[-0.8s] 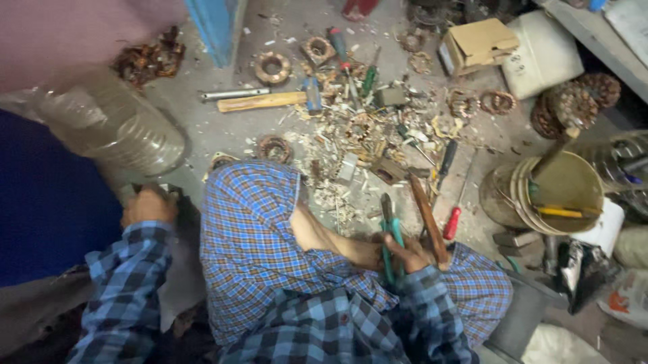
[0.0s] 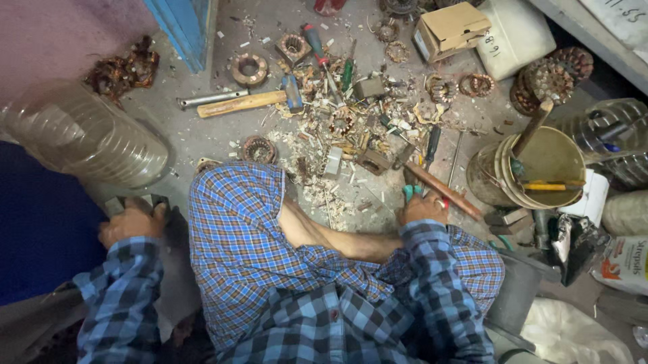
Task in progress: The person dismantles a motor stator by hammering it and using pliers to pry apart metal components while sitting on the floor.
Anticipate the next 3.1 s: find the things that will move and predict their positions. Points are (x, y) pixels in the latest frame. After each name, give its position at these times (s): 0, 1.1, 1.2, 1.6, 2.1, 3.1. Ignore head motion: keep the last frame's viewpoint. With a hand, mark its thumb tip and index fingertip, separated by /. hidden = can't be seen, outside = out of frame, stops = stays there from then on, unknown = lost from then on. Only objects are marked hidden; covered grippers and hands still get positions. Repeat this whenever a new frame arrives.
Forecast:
teal-handled pliers: (415, 194) (434, 201) stops
grey steel stator core: (137, 206) (204, 201) (252, 196) (366, 199) (365, 188) (360, 183)
left hand: (165, 210)/(133, 204) (210, 206)/(194, 188) (258, 204)/(246, 182) (381, 197)/(365, 190) (375, 185)/(374, 170) (357, 195)/(363, 160)
right hand: (402, 209)/(418, 197) (345, 206)/(350, 181) (359, 213)/(363, 187) (381, 212)/(400, 172) (376, 208)/(391, 177) (376, 209)/(391, 177)

